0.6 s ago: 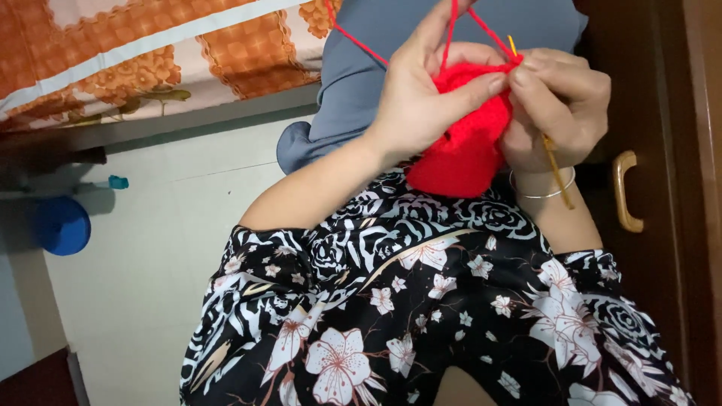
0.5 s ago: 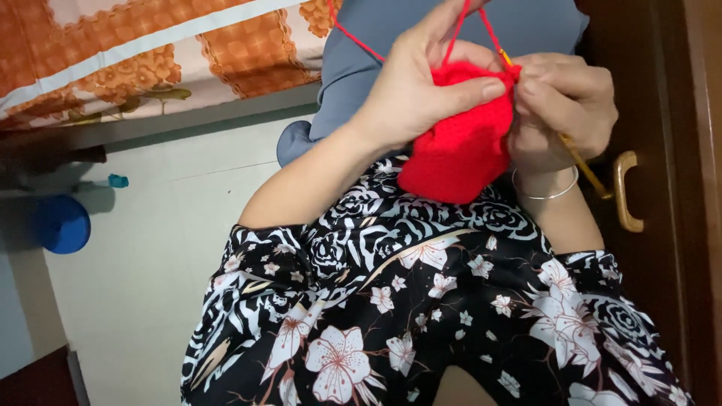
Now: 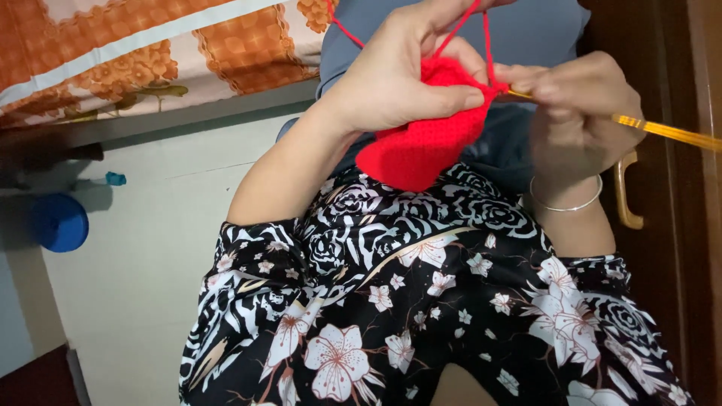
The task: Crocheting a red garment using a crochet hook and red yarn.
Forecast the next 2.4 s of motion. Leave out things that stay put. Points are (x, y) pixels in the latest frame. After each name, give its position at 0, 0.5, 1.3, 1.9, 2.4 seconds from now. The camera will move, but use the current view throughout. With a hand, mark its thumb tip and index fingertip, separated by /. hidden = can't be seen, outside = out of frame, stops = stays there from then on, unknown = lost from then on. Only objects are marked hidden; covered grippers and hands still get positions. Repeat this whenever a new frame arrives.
red crocheted piece with yarn: (429, 126) (435, 124) (435, 127) (474, 114) (459, 120)
golden crochet hook: (618, 118) (576, 73) (599, 62) (570, 35) (592, 72)
left hand: (484, 99)/(504, 0) (482, 88)/(510, 6) (465, 87)/(504, 14) (476, 73)/(505, 45) (496, 75)/(487, 1)
right hand: (562, 100)/(539, 92) (527, 70)/(517, 57) (546, 68)/(541, 52) (564, 30)/(571, 2) (548, 65)/(550, 49)

